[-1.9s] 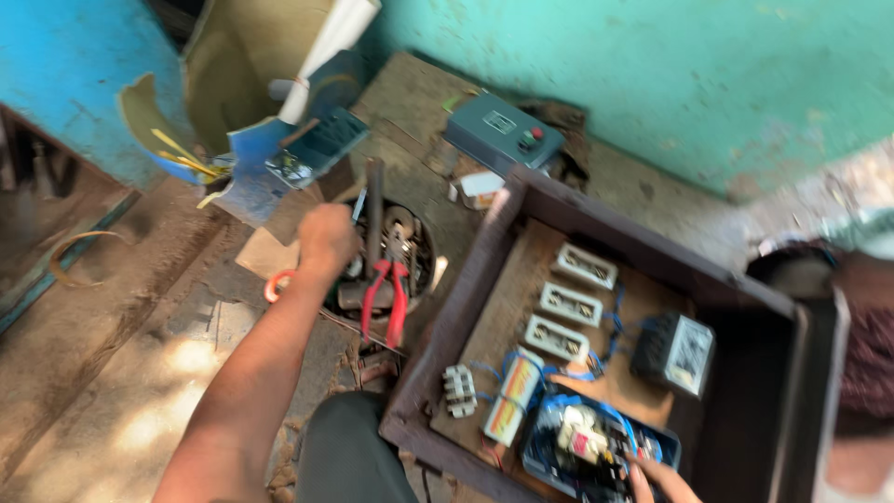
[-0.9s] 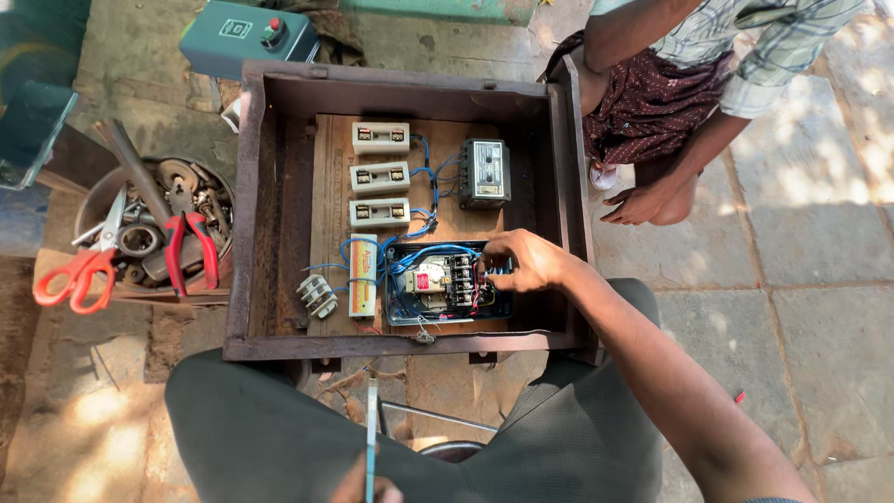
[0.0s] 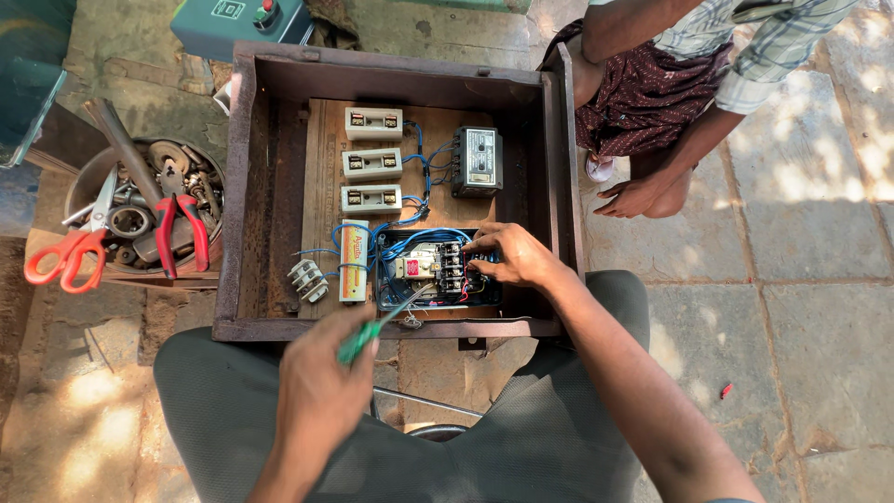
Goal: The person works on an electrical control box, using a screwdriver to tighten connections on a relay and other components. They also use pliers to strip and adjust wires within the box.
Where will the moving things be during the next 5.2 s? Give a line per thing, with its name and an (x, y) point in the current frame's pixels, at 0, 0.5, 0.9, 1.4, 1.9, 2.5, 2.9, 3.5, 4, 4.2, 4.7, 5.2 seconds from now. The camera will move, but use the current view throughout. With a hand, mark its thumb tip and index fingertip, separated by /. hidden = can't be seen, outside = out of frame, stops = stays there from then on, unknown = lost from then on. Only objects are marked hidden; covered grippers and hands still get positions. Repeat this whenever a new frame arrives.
green-handled screwdriver: (377, 327) (384, 264) (366, 366) (295, 418) (421, 429) (404, 374) (385, 258) (392, 270) (415, 259) (422, 259) (403, 264) (386, 269)
left hand: (372, 340)/(366, 307) (383, 261)/(373, 253) (341, 362)/(348, 357) (195, 402)/(243, 413) (288, 400)/(328, 407) (281, 359)/(319, 365) (328, 248)/(374, 252) (371, 261)/(386, 281) (372, 254)/(397, 259) (400, 266)/(412, 261) (378, 273)/(395, 266) (412, 274)/(412, 260)
right hand: (474, 267)/(468, 247) (467, 265)/(467, 249) (417, 411)/(406, 368) (506, 417)/(517, 403) (457, 433)/(466, 422) (440, 390)/(437, 363) (476, 227)/(477, 216) (501, 231)/(504, 220) (312, 274)/(332, 252) (306, 272)/(344, 279) (386, 270)/(378, 238) (365, 291)/(346, 268)

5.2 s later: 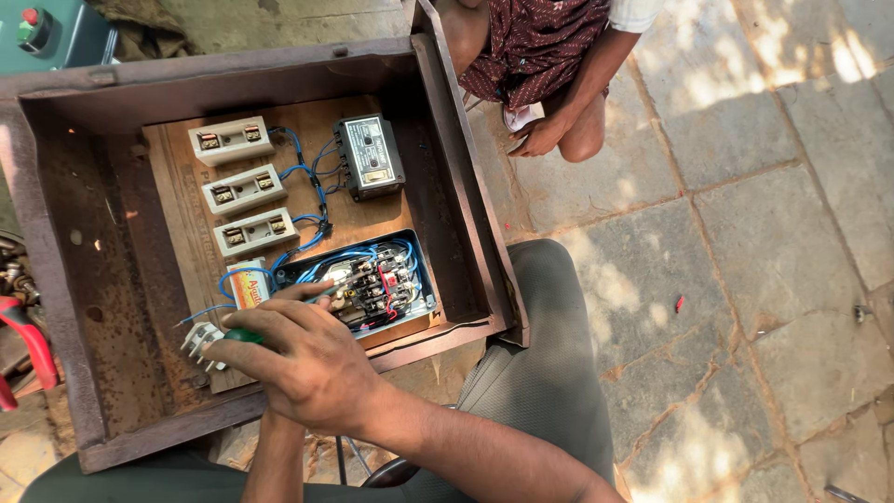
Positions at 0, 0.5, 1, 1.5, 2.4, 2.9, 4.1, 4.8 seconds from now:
green-handled screwdriver: (286, 316) (266, 324) (284, 316) (284, 318) (305, 294) (307, 295) (296, 294) (298, 295)
left hand: (328, 303)/(323, 288) (304, 312)/(325, 299) (294, 303)/(319, 318) (309, 316)/(319, 292) (345, 281)/(339, 283) (343, 282)/(344, 285) (337, 283)/(335, 283) (337, 282)/(334, 282)
right hand: (256, 360)/(216, 346) (248, 357)/(217, 337) (227, 341)/(210, 316) (245, 351)/(228, 329) (405, 273)/(394, 262) (405, 281)/(395, 259) (401, 277)/(391, 264) (394, 274)/(394, 262)

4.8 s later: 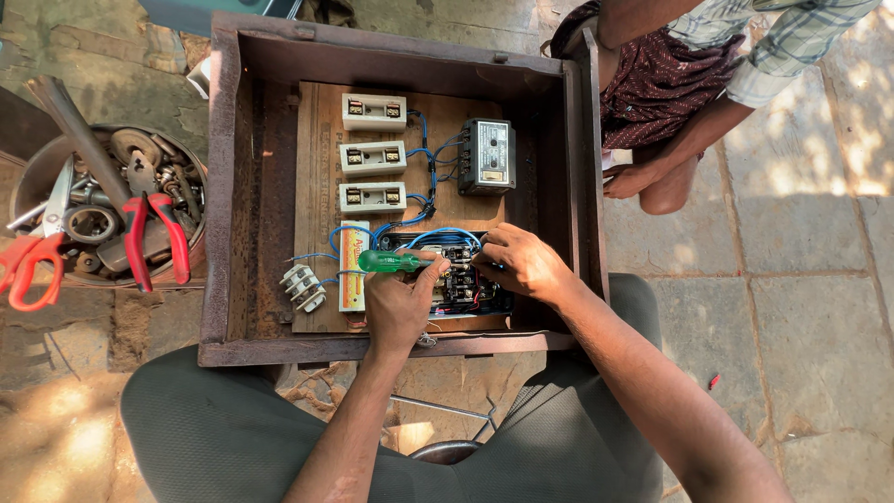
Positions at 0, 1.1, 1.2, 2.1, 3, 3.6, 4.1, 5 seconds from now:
green-handled screwdriver: (405, 263) (414, 263) (414, 263) (418, 260) (421, 259) (420, 266) (400, 258) (428, 263)
left hand: (443, 260)/(438, 260) (449, 260)/(444, 263) (450, 260)/(444, 263) (448, 259)/(422, 232) (423, 252)/(411, 235) (401, 254)/(392, 243) (354, 246)/(377, 246) (375, 249)/(410, 249)
right hand: (481, 269)/(483, 258) (478, 276)/(481, 266) (478, 273)/(478, 262) (484, 264)/(476, 254) (477, 248)/(478, 227) stops

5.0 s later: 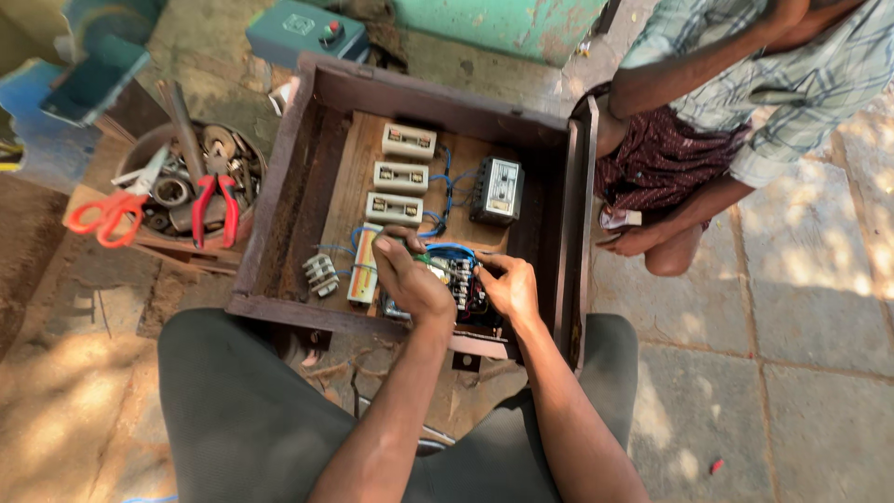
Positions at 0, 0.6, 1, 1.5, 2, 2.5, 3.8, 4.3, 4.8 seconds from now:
green-handled screwdriver: (427, 264) (418, 265) (424, 263) (413, 264) (364, 221) (271, 259) (377, 252) (437, 250) (431, 243)
blue wire: (453, 247) (451, 248) (453, 250) (450, 248) (450, 247) (448, 247) (458, 254) (466, 262) (474, 268)
left hand: (385, 244)/(414, 249) (381, 250)/(413, 259) (393, 239)/(411, 265) (377, 242)/(405, 259) (399, 211)/(386, 223) (336, 248)/(340, 248) (433, 255)/(450, 250) (458, 255)/(459, 247) (466, 265)/(470, 256)
right hand: (478, 272)/(481, 256) (476, 269)/(479, 253) (476, 272)/(477, 255) (477, 274)/(479, 259) (475, 266)/(477, 248) (477, 264)/(478, 251) (480, 276)/(487, 268) (481, 274)/(494, 272) (486, 293)/(480, 272)

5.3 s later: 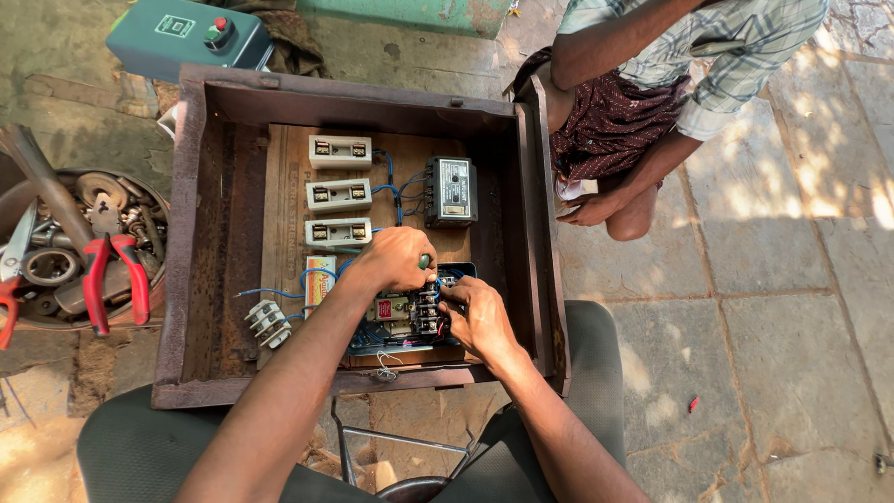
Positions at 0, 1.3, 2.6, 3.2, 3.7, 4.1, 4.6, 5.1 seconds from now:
green-handled screwdriver: (391, 257) (362, 247) (370, 248) (371, 247) (369, 254) (369, 257) (370, 260) (393, 212)
left hand: (430, 279)/(431, 268) (411, 264)/(431, 265) (412, 266)/(443, 270) (423, 267)/(440, 265) (420, 267)/(436, 266) (417, 264)/(427, 263) (414, 275)/(420, 269) (427, 194)/(428, 212)
right hand: (443, 305)/(443, 289) (447, 296)/(448, 288) (447, 298)/(452, 286) (448, 298)/(452, 290) (459, 302)/(445, 291) (451, 294)/(452, 273) (452, 293)/(453, 263) (455, 303)/(463, 283)

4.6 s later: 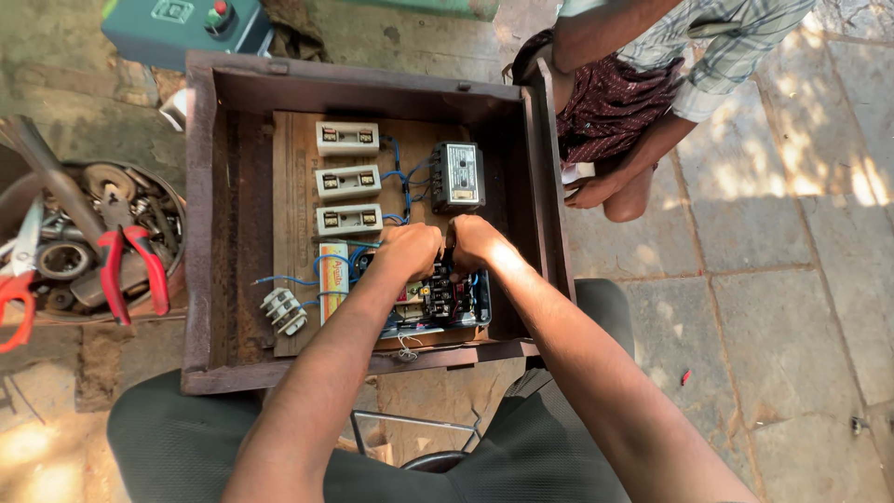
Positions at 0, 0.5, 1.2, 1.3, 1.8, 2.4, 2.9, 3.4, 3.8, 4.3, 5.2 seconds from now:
green-handled screwdriver: (377, 246) (413, 197) (448, 237) (449, 239) (458, 217) (449, 212) (461, 210) (477, 205) (484, 208) (481, 208) (465, 226)
left hand: (421, 260)/(427, 254) (448, 178)/(446, 197) (446, 185)/(444, 232) (447, 186)/(444, 226) (482, 188)/(475, 221) (474, 192)/(466, 231) (489, 188)/(482, 219) (515, 191)/(504, 212) (522, 190)/(508, 210) (518, 190)/(502, 215) (486, 197)/(472, 228)
right hand: (459, 277)/(459, 248) (464, 286)/(471, 266) (457, 291)/(463, 262) (458, 289)/(462, 257) (458, 288)/(462, 258) (453, 296)/(463, 266) (455, 262)/(457, 252) (465, 258)/(458, 261) (468, 263)/(462, 263) (471, 265)/(456, 265) (456, 254)/(458, 238)

